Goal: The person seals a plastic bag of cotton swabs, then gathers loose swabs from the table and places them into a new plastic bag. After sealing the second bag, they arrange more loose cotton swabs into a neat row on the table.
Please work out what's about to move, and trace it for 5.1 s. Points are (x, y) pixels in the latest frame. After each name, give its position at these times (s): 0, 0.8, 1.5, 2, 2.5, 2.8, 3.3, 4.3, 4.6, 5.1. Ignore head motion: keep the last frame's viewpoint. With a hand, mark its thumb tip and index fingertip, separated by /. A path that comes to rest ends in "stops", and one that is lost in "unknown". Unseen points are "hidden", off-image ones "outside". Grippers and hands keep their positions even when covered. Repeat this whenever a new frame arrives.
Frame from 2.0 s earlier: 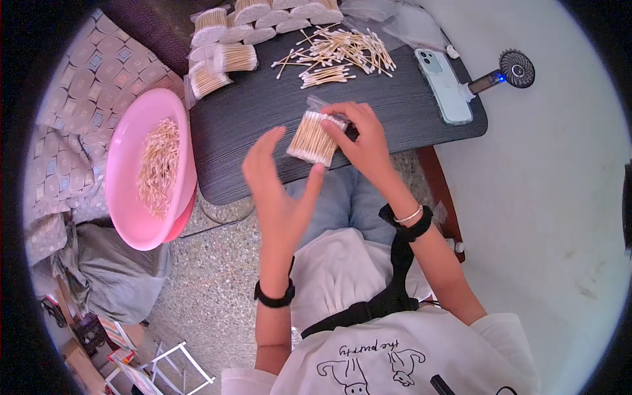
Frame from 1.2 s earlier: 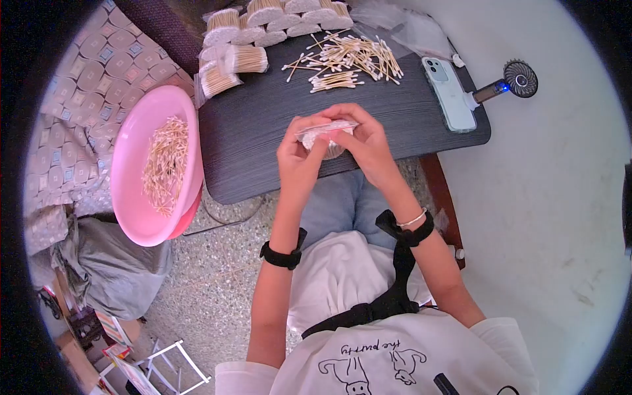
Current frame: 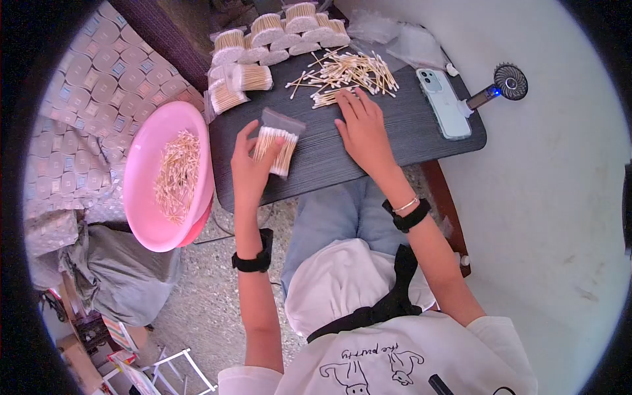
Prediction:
small bunch of cotton swabs: (334, 97) (346, 115) (342, 143) (343, 147) (342, 152) (341, 157) (336, 182) (341, 192) (338, 192) (350, 166)
left hand: (279, 140)/(263, 127) (341, 144)/(335, 115) (337, 153)/(334, 138) (333, 157)/(332, 148) (336, 154)/(332, 146) (339, 164)/(332, 157) (330, 163)/(336, 136) (339, 176)/(326, 190) (336, 171)/(327, 184) (319, 136)/(292, 117)
right hand: (338, 122)/(341, 96) (347, 138)/(342, 116) (356, 152)/(347, 135) (352, 155)/(350, 146) (350, 154)/(350, 145) (351, 161)/(351, 154) (353, 191)/(350, 195) (337, 194)/(338, 212) (339, 194)/(340, 211) (362, 173)/(365, 183)

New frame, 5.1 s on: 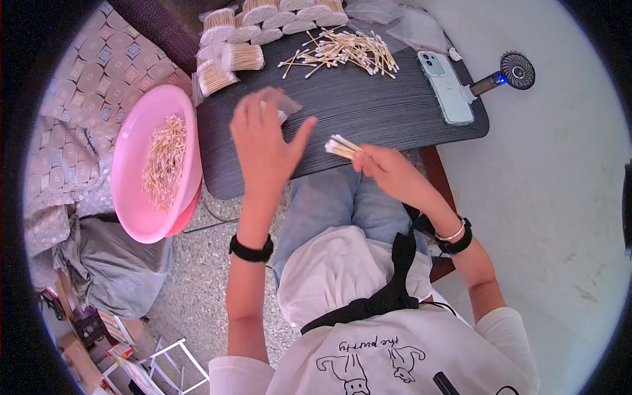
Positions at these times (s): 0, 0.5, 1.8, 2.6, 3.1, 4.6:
clear zip bag of cotton swabs: (273, 116) (288, 123) (278, 138) (281, 140) (281, 141) (287, 142)
small bunch of cotton swabs: (346, 149) (348, 133) (321, 164) (315, 161) (308, 153) hidden
left hand: (312, 116)/(284, 96) (308, 133)/(300, 98) (295, 161)/(292, 151) (302, 164)/(301, 160) (309, 166)/(309, 158) (285, 142)/(287, 123)
right hand: (359, 157)/(361, 168) (358, 142)/(359, 154) (328, 172)/(329, 189) (321, 169)/(324, 184) (314, 164)/(315, 178) (300, 153)/(309, 164)

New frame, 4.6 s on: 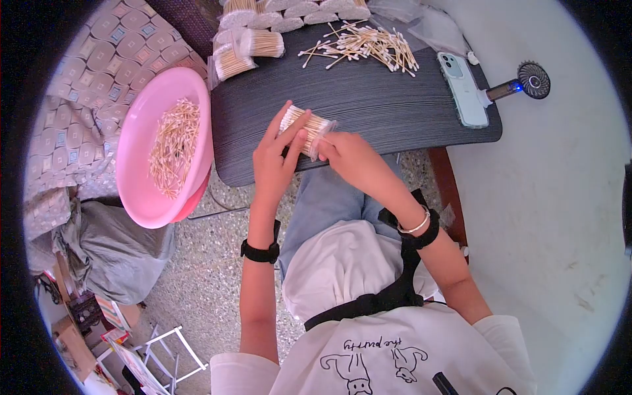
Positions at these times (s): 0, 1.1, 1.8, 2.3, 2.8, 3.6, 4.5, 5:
clear zip bag of cotton swabs: (307, 131) (310, 126) (309, 126) (309, 126) (307, 123) (309, 119) (313, 109) (315, 111)
left hand: (305, 131)/(308, 112) (304, 124)/(307, 107) (297, 137)/(306, 106) (299, 134)/(307, 108) (300, 131)/(284, 97) (294, 125)/(280, 95) (301, 117)/(297, 97) (304, 119)/(299, 99)
right hand: (318, 144)/(326, 155) (327, 149)/(336, 142) (324, 148)/(335, 140) (322, 144)/(338, 138) (326, 133)/(333, 139) (331, 120)/(338, 132) (333, 118)/(344, 127) (334, 116)/(344, 128)

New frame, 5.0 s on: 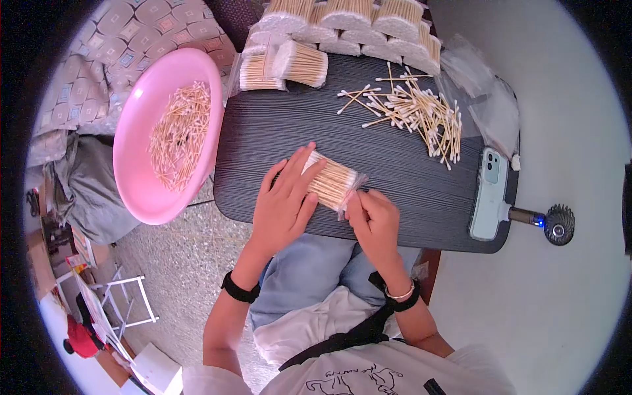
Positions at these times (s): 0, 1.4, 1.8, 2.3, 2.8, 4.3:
clear zip bag of cotton swabs: (332, 183) (322, 179) (328, 173) (365, 171) (367, 171) (373, 171)
left hand: (316, 192)/(320, 161) (313, 200)/(316, 162) (328, 200)/(312, 152) (356, 175)/(347, 148) (349, 183)/(349, 144) (366, 189)/(372, 150)
right hand: (348, 197)/(354, 210) (355, 190)/(356, 196) (346, 204)/(361, 169) (384, 178)/(389, 152) (387, 174)/(388, 150) (398, 172)/(415, 160)

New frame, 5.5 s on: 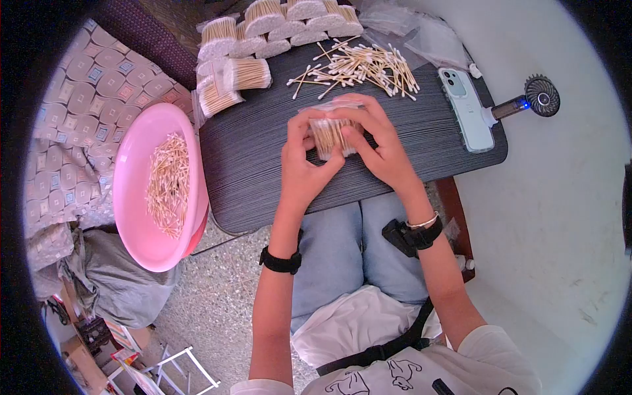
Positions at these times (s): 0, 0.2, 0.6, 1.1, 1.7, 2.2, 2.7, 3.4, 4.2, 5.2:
clear zip bag of cotton swabs: (334, 133) (335, 133) (336, 133) (338, 134) (340, 134) (336, 128) (342, 123) (347, 122) (340, 130) (331, 127)
left hand: (339, 148)/(321, 114) (341, 145)/(323, 114) (344, 148)/(326, 117) (348, 148)/(328, 120) (346, 151)/(331, 122) (342, 143)/(317, 111) (340, 134)/(341, 113) (343, 129)/(336, 103) (338, 134)/(338, 113) (339, 127)/(323, 95)
right hand: (345, 131)/(333, 115) (345, 131)/(337, 115) (343, 129)/(346, 112) (343, 132)/(343, 117) (348, 131)/(349, 114) (343, 130)/(352, 92) (350, 131)/(350, 101) (352, 129)/(356, 98) (347, 129)/(347, 110) (349, 122)/(345, 106)

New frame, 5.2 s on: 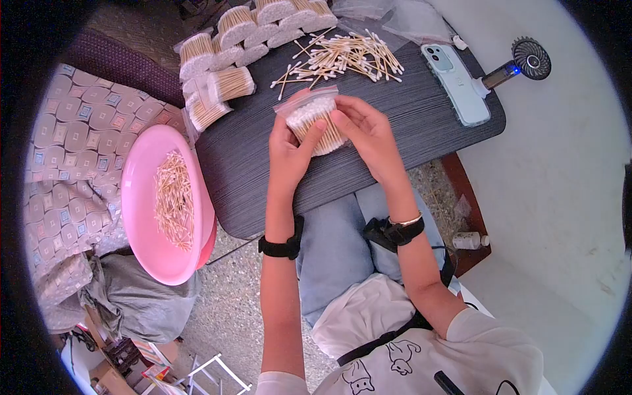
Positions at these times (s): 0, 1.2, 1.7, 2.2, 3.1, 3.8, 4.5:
clear zip bag of cotton swabs: (316, 122) (315, 131) (317, 140) (319, 135) (327, 125) (322, 129) (328, 141)
left hand: (324, 121)/(305, 93) (296, 116)/(305, 105) (302, 115)/(315, 109) (304, 117)/(314, 105) (324, 127)/(325, 109) (316, 118)/(316, 112) (317, 139)/(325, 124)
right hand: (333, 115)/(327, 99) (328, 129)/(328, 112) (333, 128)/(332, 120) (334, 121)/(331, 101) (330, 123)/(337, 107) (355, 103)/(353, 83) (335, 127)/(330, 119)

